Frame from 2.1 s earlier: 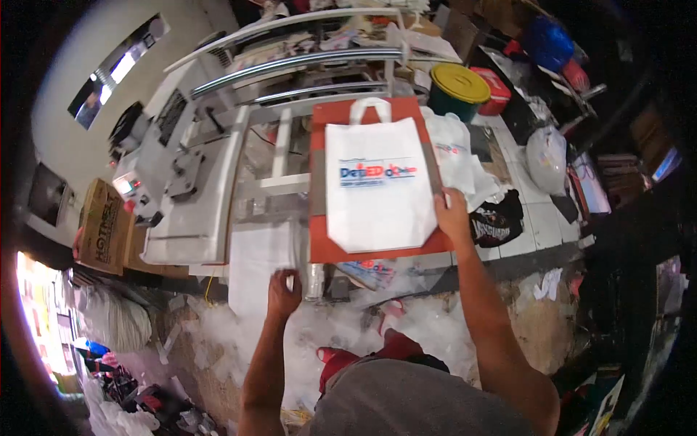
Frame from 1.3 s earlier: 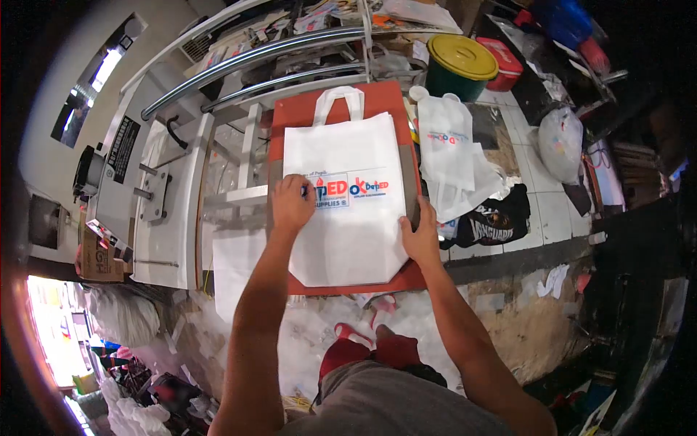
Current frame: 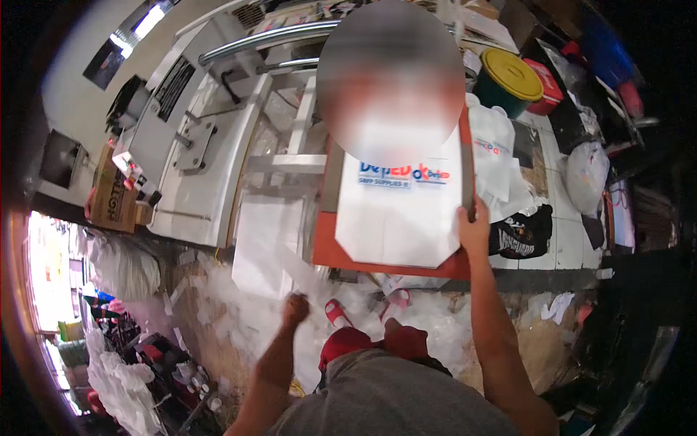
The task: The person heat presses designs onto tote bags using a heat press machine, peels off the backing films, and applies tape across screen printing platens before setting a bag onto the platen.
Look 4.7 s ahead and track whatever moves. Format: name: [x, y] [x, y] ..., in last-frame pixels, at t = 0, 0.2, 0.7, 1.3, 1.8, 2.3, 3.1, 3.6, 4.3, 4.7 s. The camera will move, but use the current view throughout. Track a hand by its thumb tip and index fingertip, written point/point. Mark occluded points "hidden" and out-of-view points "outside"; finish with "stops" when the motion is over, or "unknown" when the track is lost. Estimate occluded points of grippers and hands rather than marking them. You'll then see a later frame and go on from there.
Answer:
white tote bag: [267, 245] [267, 245] [252, 266] [253, 272] [212, 317] [395, 90] [402, 182] stops
translucent logo transfer film: [296, 267] [364, 314] hidden hidden hidden hidden hidden hidden hidden hidden
left hand: [302, 296]/[302, 296] [335, 344]/[336, 339] [278, 359]/[280, 357] [262, 339]/[266, 337] [170, 290]/[165, 272] [253, 124]/[238, 88] [339, 199]/[335, 181] [395, 180]/[399, 159] [274, 269]/[268, 254] [289, 372]/[288, 371]
right hand: [464, 207]/[477, 194] [427, 236]/[433, 227] [282, 258]/[294, 258] [285, 261]/[288, 260] [282, 278]/[285, 261] [543, 108]/[546, 83] [455, 193]/[459, 179] [413, 182]/[415, 163] [493, 266]/[494, 262] [390, 261]/[394, 253]

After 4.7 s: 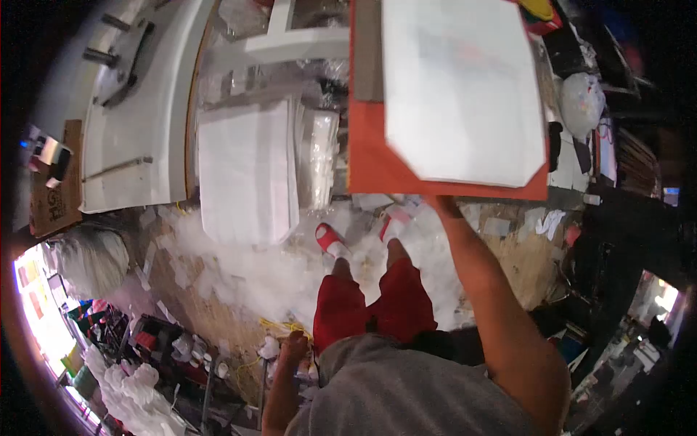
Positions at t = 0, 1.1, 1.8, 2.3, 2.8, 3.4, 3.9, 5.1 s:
white heat press head: [114, 87] [114, 87] [114, 87] [114, 87] [114, 87] [102, 67] [119, 50] [467, 1]
translucent logo transfer film: hidden [433, 247] [459, 58] [462, 54] [463, 54] [462, 51] [462, 51] hidden
left hand: [308, 335]/[303, 332] [390, 272]/[382, 248] [428, 28]/[409, 10] [436, 76]/[434, 44] [435, 77]/[433, 43] [68, 151]/[52, 160] [91, 136]/[76, 140] [258, 298]/[255, 296]
right hand: [420, 173]/[424, 162] [504, 205]/[499, 200] [525, 97]/[532, 77] [525, 98]/[530, 77] [523, 99]/[530, 76] [542, 210]/[543, 205] [546, 241]/[543, 240] [494, 127]/[506, 118]

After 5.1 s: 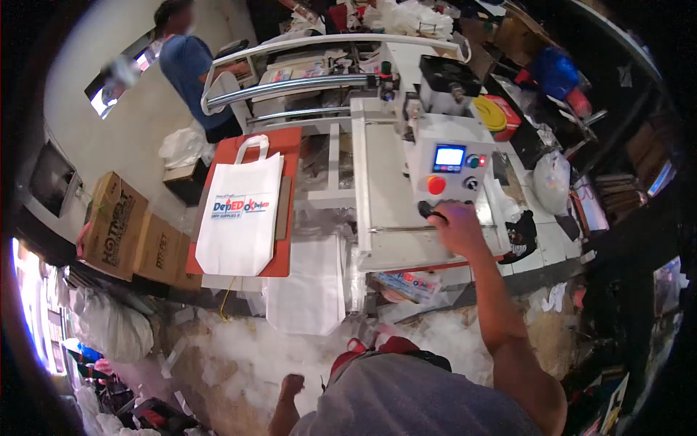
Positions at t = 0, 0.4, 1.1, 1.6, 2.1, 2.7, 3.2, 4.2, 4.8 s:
white heat press head: [430, 163] [448, 169] [464, 177] stops
white tote bag: [307, 286] [307, 286] [307, 286] [307, 286] [307, 286] [303, 296] [303, 291] [172, 152] [237, 218]
translucent logo transfer film: [241, 206] [241, 206] [241, 206] [241, 210] [184, 228] hidden hidden hidden hidden
left hand: [306, 377]/[304, 376] [272, 327]/[273, 327] [205, 225]/[204, 217] [262, 211]/[260, 205] [164, 238]/[164, 241] [252, 370]/[253, 368] [258, 374]/[257, 370] [124, 197]/[121, 181] [197, 242]/[198, 228]
right hand: [432, 219]/[437, 216] [453, 213]/[458, 204] [271, 234]/[283, 220] [270, 229]/[289, 214] [332, 262]/[341, 257] [331, 299]/[342, 298] [332, 301]/[336, 302] [216, 180]/[205, 163] [265, 235]/[264, 223]

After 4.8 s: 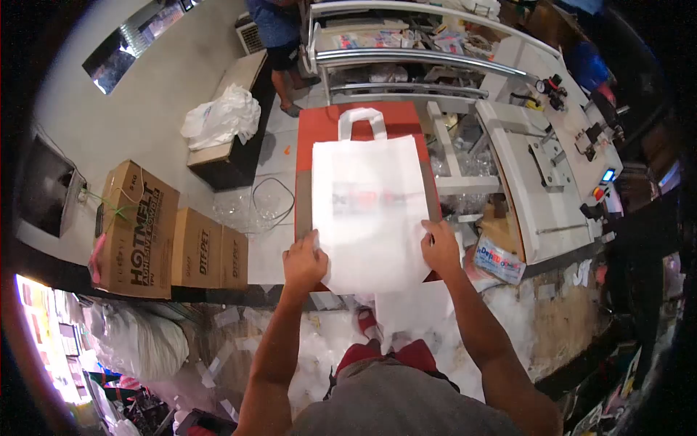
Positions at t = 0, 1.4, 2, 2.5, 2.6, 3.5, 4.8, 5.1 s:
translucent logo transfer film: hidden hidden hidden [477, 311] [478, 311] [370, 216] [372, 199] [372, 200]
left hand: [319, 251]/[314, 231] [422, 282]/[424, 278] [413, 349]/[412, 346] [466, 326]/[467, 306] [457, 324]/[456, 308] [321, 213]/[317, 209] [335, 228]/[329, 209] [303, 239]/[292, 225]
right hand: [428, 235]/[427, 221] [511, 267]/[508, 264] [530, 285]/[532, 282] [488, 306]/[485, 304] [498, 288]/[499, 286] [433, 218]/[439, 206] [404, 222]/[407, 205] [464, 211]/[467, 203]

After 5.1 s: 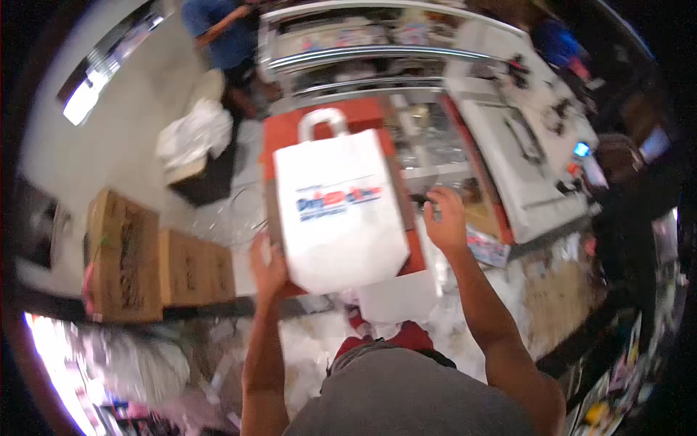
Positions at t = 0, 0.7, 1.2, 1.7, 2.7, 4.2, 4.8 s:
white heat press head: [528, 136] [525, 131] [468, 139] [372, 161] [305, 163] stops
small transfer film piece: hidden hidden hidden hidden hidden [446, 357] [483, 319]
left hand: [275, 246]/[264, 233] [285, 355]/[284, 354] [309, 342]/[309, 341] [349, 362]/[346, 363] [358, 342]/[354, 342] [431, 362]/[436, 351] [476, 322]/[473, 314]
right hand: [429, 201]/[432, 193] [548, 175]/[555, 179] [498, 204]/[509, 201] [419, 236]/[416, 218] [435, 412]/[433, 414] [440, 356]/[441, 364] [489, 334]/[495, 321]

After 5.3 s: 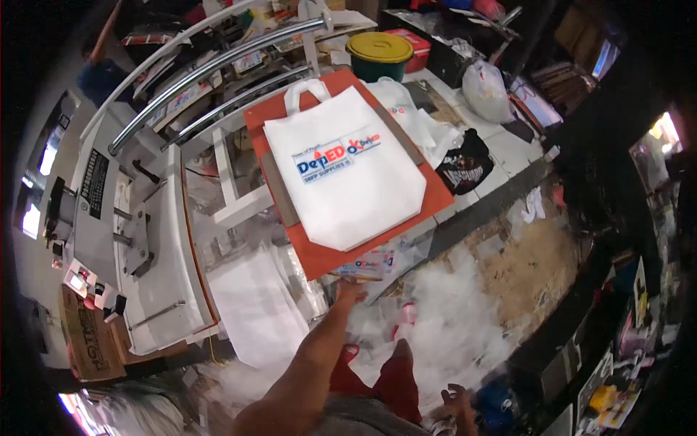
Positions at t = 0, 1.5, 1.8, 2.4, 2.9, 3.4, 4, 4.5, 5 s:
white tote bag: [256, 311] [256, 311] [256, 311] [256, 311] [256, 311] [265, 323] [270, 348] [172, 215] [341, 159]
translucent logo transfer film: [338, 159] [338, 159] [338, 157] [235, 228] hidden hidden hidden hidden hidden
left hand: [353, 274]/[355, 274] [374, 159]/[366, 151] [391, 145]/[380, 143] [213, 269]/[214, 274] [344, 391]/[344, 395] outside [277, 383]/[286, 376] [62, 266]/[47, 238] [305, 201]/[295, 186]
right hand: [443, 389]/[451, 383] [415, 192]/[411, 176] [416, 192]/[412, 176] [414, 191]/[412, 176] [330, 318]/[332, 313] [284, 311]/[294, 305] [293, 328]/[291, 318] [296, 35]/[293, 28] [396, 146]/[389, 140]

